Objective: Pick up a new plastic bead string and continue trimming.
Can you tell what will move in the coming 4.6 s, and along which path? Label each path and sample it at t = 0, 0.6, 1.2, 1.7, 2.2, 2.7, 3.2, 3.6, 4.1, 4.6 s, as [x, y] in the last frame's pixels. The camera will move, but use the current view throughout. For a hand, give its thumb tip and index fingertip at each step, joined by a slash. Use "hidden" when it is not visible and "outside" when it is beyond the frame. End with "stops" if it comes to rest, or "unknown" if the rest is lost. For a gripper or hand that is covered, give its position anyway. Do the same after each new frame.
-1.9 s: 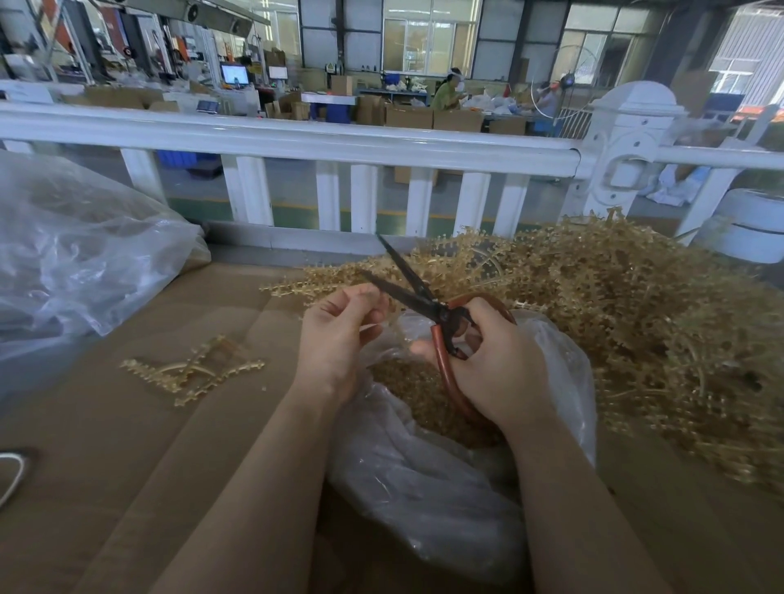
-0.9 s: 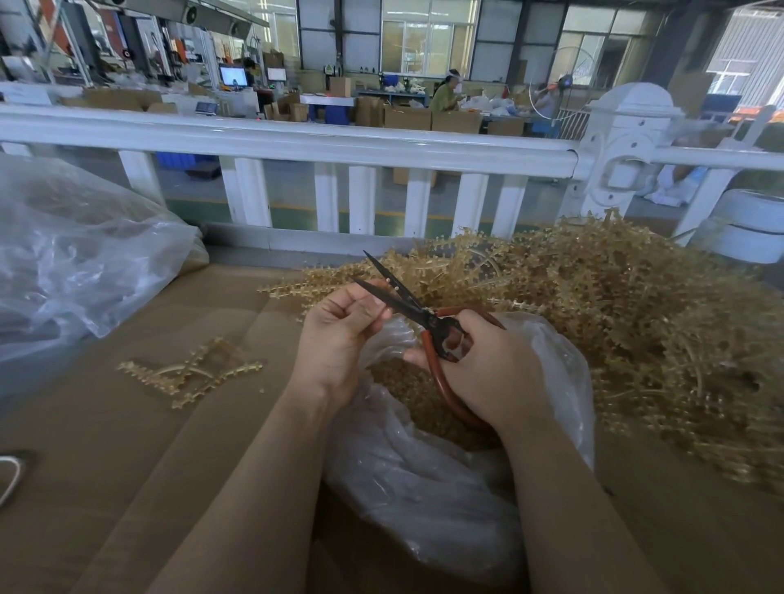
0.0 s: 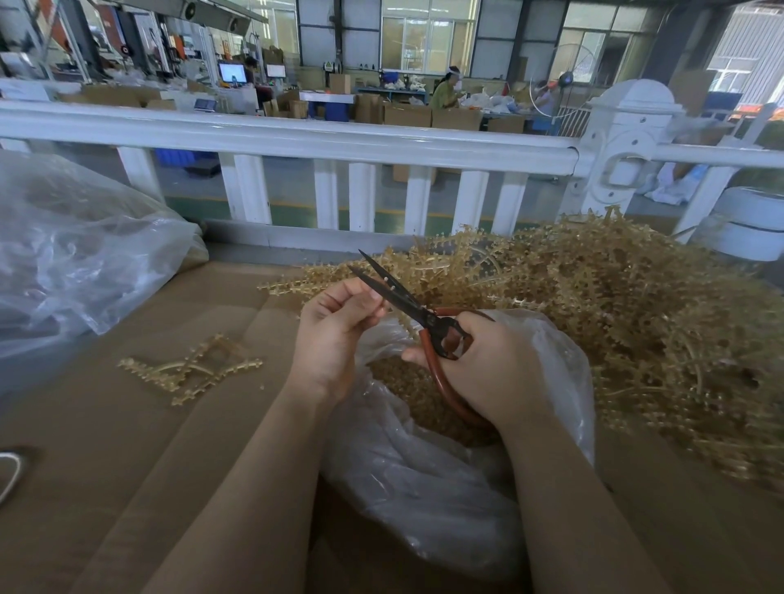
red-handled scissors: [432, 321] [432, 316] [443, 303] [497, 281] [506, 280] [494, 282] [472, 288] [470, 290] [470, 286] [432, 319]
gold plastic bead string: [396, 310] [400, 307] [406, 306] [416, 310] [429, 342] [425, 329] [415, 321] [408, 333] [387, 333] [367, 327]
left hand: [382, 296]/[386, 302] [389, 302]/[392, 306] [375, 292]/[374, 287] [381, 287]/[358, 276] [436, 350]/[430, 312] [434, 325]/[419, 328] [415, 330]/[416, 317] [434, 328]/[441, 321] [415, 314]/[407, 311] [378, 309]/[384, 305]
right hand: [405, 352]/[435, 349] [406, 346]/[433, 336] [416, 326]/[430, 334] [457, 308]/[460, 312] [467, 301]/[453, 307] [460, 300]/[449, 306] [436, 320]/[438, 320] [436, 318]/[434, 321] [433, 305]/[437, 310] [401, 350]/[435, 335]

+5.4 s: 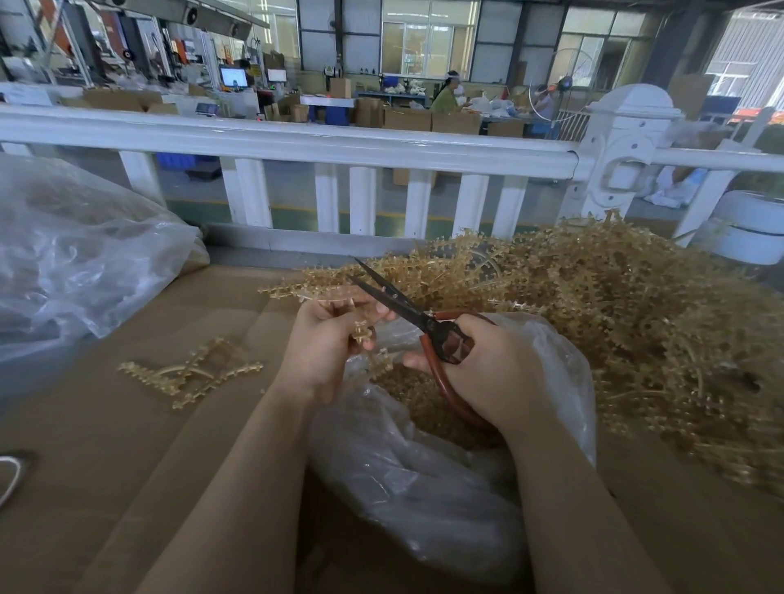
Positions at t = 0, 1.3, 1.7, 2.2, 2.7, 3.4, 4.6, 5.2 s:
gold plastic bead string: [364, 329] [364, 320] [367, 327] [380, 335] [380, 336] [376, 328] [376, 345] [380, 342]
left hand: [387, 310]/[389, 311] [370, 297]/[378, 299] [376, 303]/[388, 297] [398, 325]/[404, 321] [396, 322]/[401, 316] [380, 301]/[385, 300] [384, 315]/[390, 309] [379, 307]/[382, 302]
right hand: [400, 355]/[427, 335] [402, 353]/[421, 327] [401, 358]/[418, 326] [402, 356]/[424, 329] [407, 355]/[429, 338] [407, 353]/[424, 334] [421, 342]/[435, 343] [425, 337]/[435, 347]

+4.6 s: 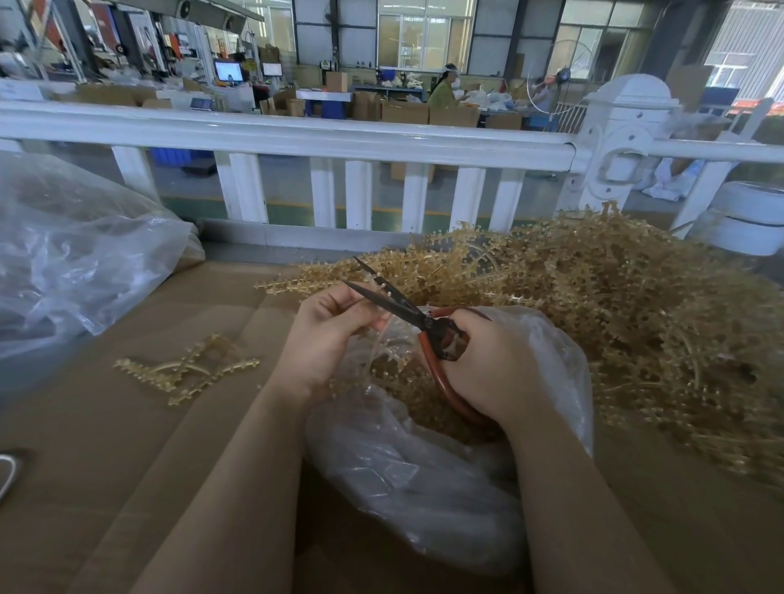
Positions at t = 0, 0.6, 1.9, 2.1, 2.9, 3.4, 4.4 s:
red-handled scissors: [428, 323] [431, 324] [433, 315] [432, 315] [437, 303] [502, 277] [476, 281]
gold plastic bead string: [374, 339] [378, 336] [391, 338] [392, 338] [399, 337] [434, 307] [418, 301]
left hand: [381, 309]/[387, 303] [376, 301]/[379, 296] [389, 309]/[404, 299] [387, 307]/[400, 297] [393, 306]/[396, 303] [388, 280]/[405, 291] [421, 322]/[415, 327]
right hand: [419, 336]/[433, 337] [422, 331]/[433, 341] [428, 331]/[443, 343] [428, 327]/[444, 347] [413, 327]/[419, 344] [463, 297]/[467, 312] [432, 306]/[433, 308]

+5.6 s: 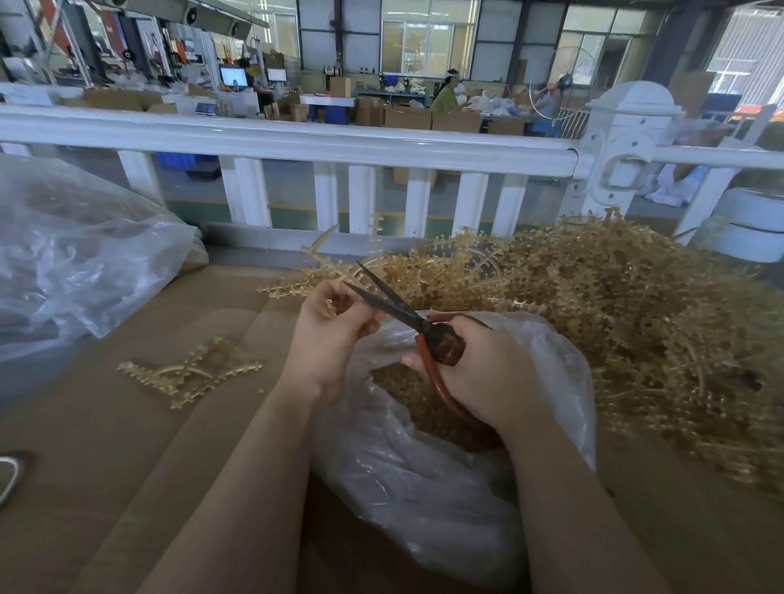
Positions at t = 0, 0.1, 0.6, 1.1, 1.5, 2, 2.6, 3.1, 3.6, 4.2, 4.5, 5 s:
gold plastic bead string: [352, 273] [352, 272] [347, 268] [344, 269] [345, 272] [352, 273] [362, 279] [369, 281] [365, 282] [365, 291] [367, 295] [375, 313]
left hand: [380, 303]/[363, 300] [383, 307]/[366, 300] [378, 305]/[364, 294] [371, 304]/[360, 295] [374, 304]/[370, 310] [373, 300]/[379, 309] [375, 309]/[382, 313] [380, 313]/[385, 316] [363, 284]/[371, 291] [364, 288]/[362, 297] [371, 294]/[373, 300] [379, 300]/[390, 306]
right hand: [401, 352]/[424, 332] [403, 350]/[428, 333] [402, 351]/[429, 337] [402, 350]/[427, 337] [402, 347]/[430, 336] [403, 348]/[434, 341] [402, 350]/[434, 338] [401, 348]/[433, 342] [403, 346]/[438, 349] [405, 346]/[437, 341] [404, 348]/[434, 336] [402, 349]/[437, 342]

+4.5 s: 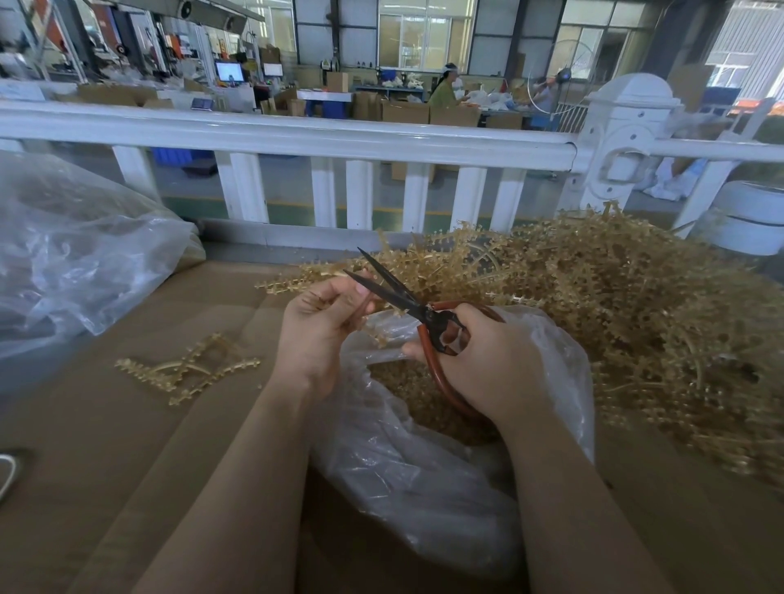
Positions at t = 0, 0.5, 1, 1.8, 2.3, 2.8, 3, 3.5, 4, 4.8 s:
red-handled scissors: [429, 316] [428, 315] [429, 317] [427, 318] [428, 319] [431, 309] [433, 299] [464, 281] [475, 279] [425, 318]
gold plastic bead string: [366, 290] [374, 307] [385, 310] [393, 297] [395, 298] [401, 302] [404, 303] [426, 296] [423, 281] [367, 264]
left hand: [370, 289]/[372, 295] [378, 295]/[389, 301] [378, 293]/[386, 300] [374, 306]/[383, 309] [379, 303]/[388, 306] [381, 298]/[387, 300] [385, 300]/[390, 297] [414, 308]/[408, 298] [412, 309]/[416, 318] [375, 293]/[375, 280]
right hand: [403, 342]/[433, 331] [401, 344]/[437, 336] [403, 338]/[437, 340] [403, 336]/[436, 341] [401, 339]/[436, 341] [404, 335]/[424, 345] [405, 324]/[417, 340] [428, 311]/[432, 316] [437, 296]/[439, 303] [395, 348]/[431, 335]

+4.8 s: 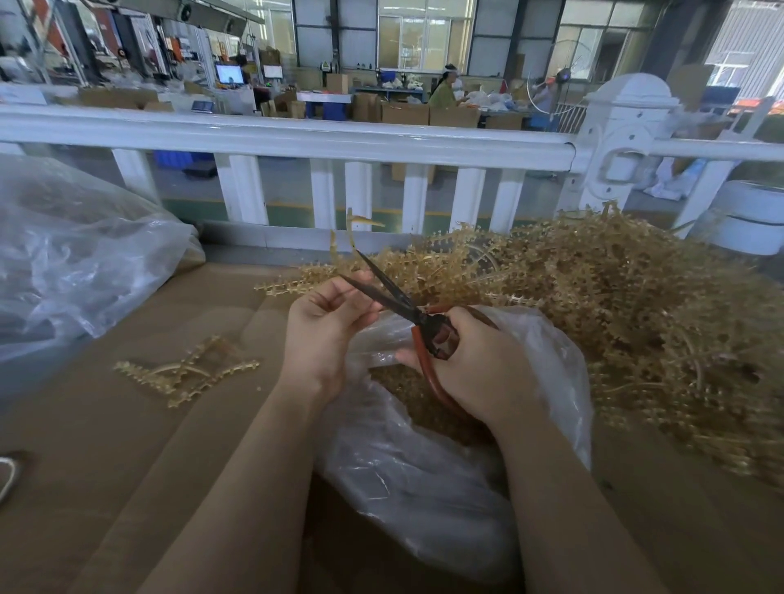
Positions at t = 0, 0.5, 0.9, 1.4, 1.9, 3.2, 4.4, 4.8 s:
red-handled scissors: [423, 320] [424, 322] [423, 320] [425, 320] [426, 319] [425, 318] [437, 294] [430, 299]
gold plastic bead string: [365, 266] [349, 269] [359, 261] [359, 271] [370, 265] [383, 271] [415, 291] [407, 282]
left hand: [373, 294]/[373, 282] [364, 294]/[371, 286] [368, 295]/[372, 284] [367, 292]/[370, 288] [366, 299]/[373, 306] [374, 300]/[381, 307] [417, 323]/[421, 317] [402, 303]/[400, 308]
right hand: [394, 349]/[429, 336] [392, 347]/[425, 335] [391, 349]/[423, 335] [395, 347]/[426, 337] [398, 346]/[433, 338] [396, 343]/[429, 341] [413, 313]/[413, 324] [415, 321]/[420, 334]

